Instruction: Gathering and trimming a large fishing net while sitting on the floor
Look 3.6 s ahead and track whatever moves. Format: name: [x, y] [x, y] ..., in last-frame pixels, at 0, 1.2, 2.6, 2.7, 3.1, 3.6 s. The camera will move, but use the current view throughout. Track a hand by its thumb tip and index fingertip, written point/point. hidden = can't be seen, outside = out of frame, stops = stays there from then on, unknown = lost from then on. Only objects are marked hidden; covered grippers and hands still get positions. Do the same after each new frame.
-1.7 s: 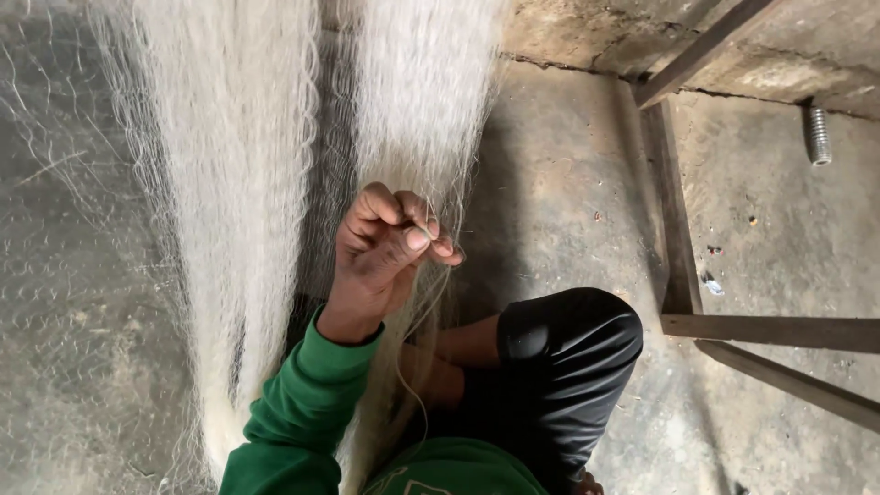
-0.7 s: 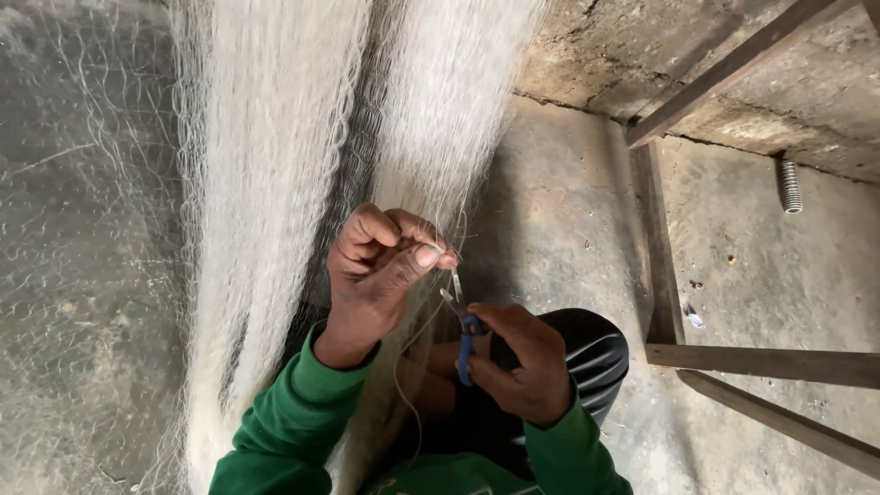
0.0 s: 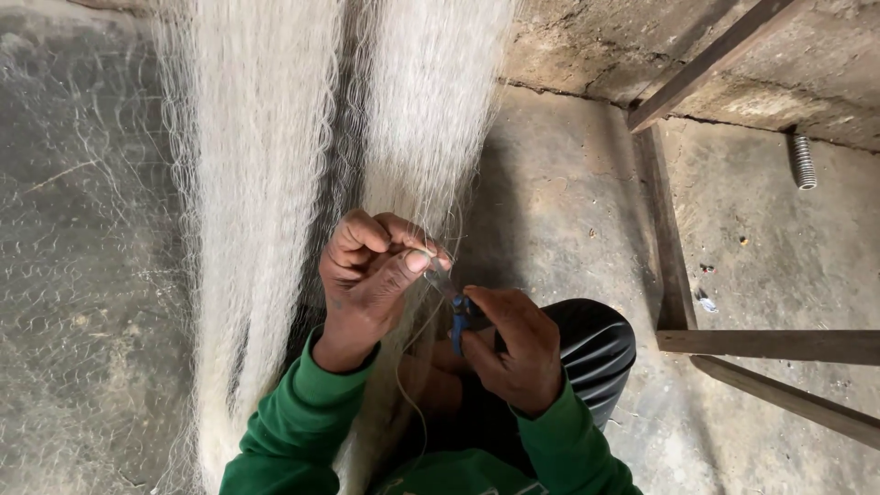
blue-handled scissors: [457, 308] [525, 304] [479, 326] [479, 326] [506, 337] [468, 290]
left hand: [422, 259]/[380, 260] [395, 246]/[375, 238] [434, 266]/[402, 244] [434, 267]/[402, 243] [432, 260]/[401, 240] [423, 244]/[402, 232]
right hand: [467, 325]/[472, 292] [516, 354]/[500, 293] [502, 367]/[463, 336] [499, 367]/[463, 336] [530, 380]/[485, 348] [463, 299]/[474, 291]

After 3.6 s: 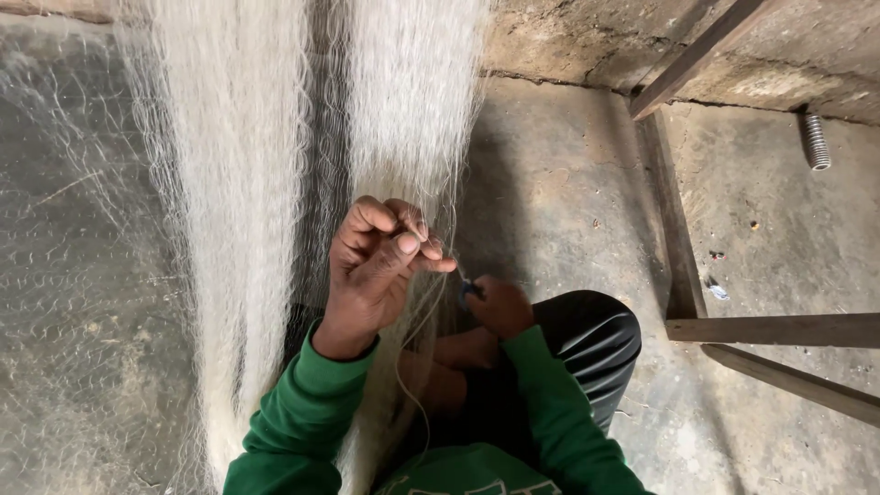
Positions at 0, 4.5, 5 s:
blue-handled scissors: [469, 286] [452, 297] [452, 297]
left hand: [408, 242]/[387, 230] [423, 227]/[397, 217] [420, 233]/[395, 220]

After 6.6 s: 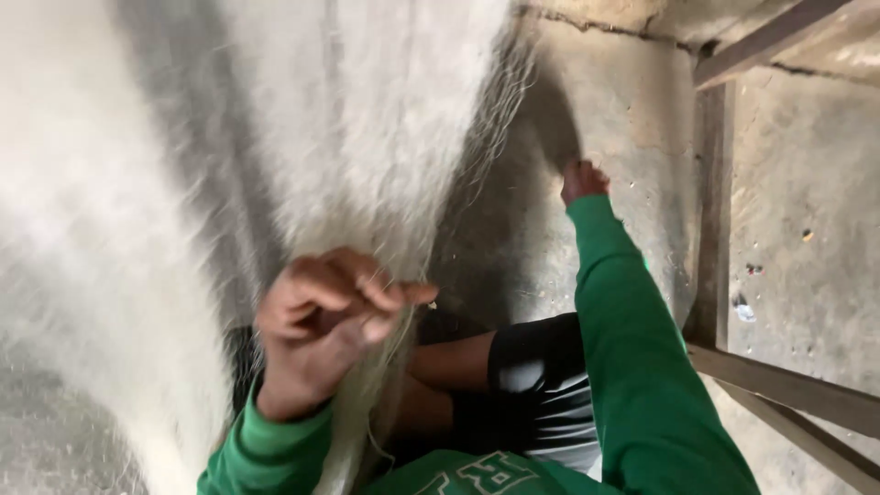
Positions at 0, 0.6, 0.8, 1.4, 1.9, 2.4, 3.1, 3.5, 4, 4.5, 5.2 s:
yellow netting needle: [573, 187] [480, 440] [429, 471] outside outside hidden hidden outside outside outside outside
white fishing net: [364, 186] [343, 299] [322, 315] [302, 347] [302, 356] [330, 379] [331, 360] [358, 308] [349, 306] [330, 317] [340, 314]
left hand: [377, 323]/[347, 318] [379, 411]/[339, 395] [386, 438]/[340, 416] [379, 460]/[338, 441] [362, 469]/[339, 448] outside outside/[324, 482] [376, 423]/[323, 428] [372, 418]/[320, 428] [361, 427]/[334, 420] [399, 436]/[362, 427]
right hand: [571, 182]/[571, 173] [506, 384]/[476, 343] [459, 412]/[434, 367] [491, 487]/[463, 444] outside/[458, 435] outside outside outside outside [467, 446]/[466, 439] [528, 459]/[536, 458]

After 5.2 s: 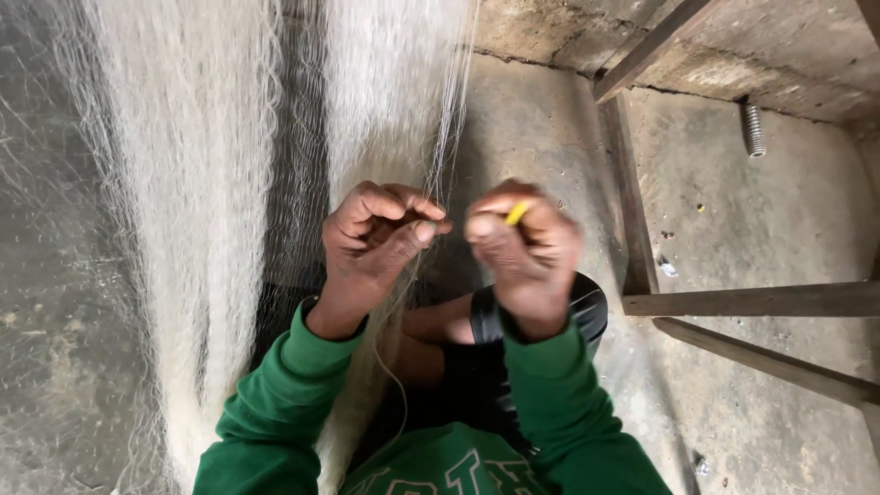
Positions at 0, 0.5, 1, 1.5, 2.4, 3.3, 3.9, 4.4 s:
yellow netting needle: [517, 213] [485, 222] [469, 225] [476, 225] [496, 220] [436, 221] [526, 227] [434, 204]
left hand: [426, 229]/[402, 222] [427, 229]/[398, 223] [425, 215]/[394, 218] [420, 209]/[384, 218] [414, 209]/[384, 221] [420, 225]/[385, 232] [400, 203]/[359, 204] [403, 206]/[367, 206]
right hand: [512, 204]/[517, 220] [446, 215]/[448, 221] [439, 211]/[437, 217] [444, 215]/[445, 210] [460, 208]/[462, 214] [433, 218]/[436, 210] [512, 227]/[505, 216] [443, 202]/[444, 202]

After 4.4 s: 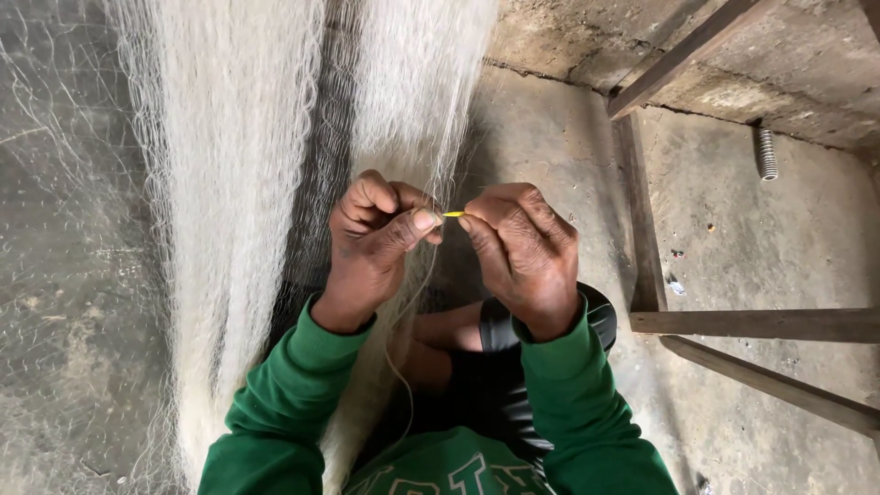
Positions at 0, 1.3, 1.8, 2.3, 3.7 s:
yellow netting needle: [458, 214] [466, 226] [425, 221] [475, 209] [452, 224]
left hand: [426, 215]/[390, 213] [437, 233]/[397, 236] [439, 233]/[401, 233] [421, 212]/[384, 208] [430, 215]/[397, 214]
right hand: [467, 213]/[467, 213] [467, 226]/[470, 222] [430, 220]/[430, 212] [480, 210]/[475, 204] [457, 215]/[452, 212]

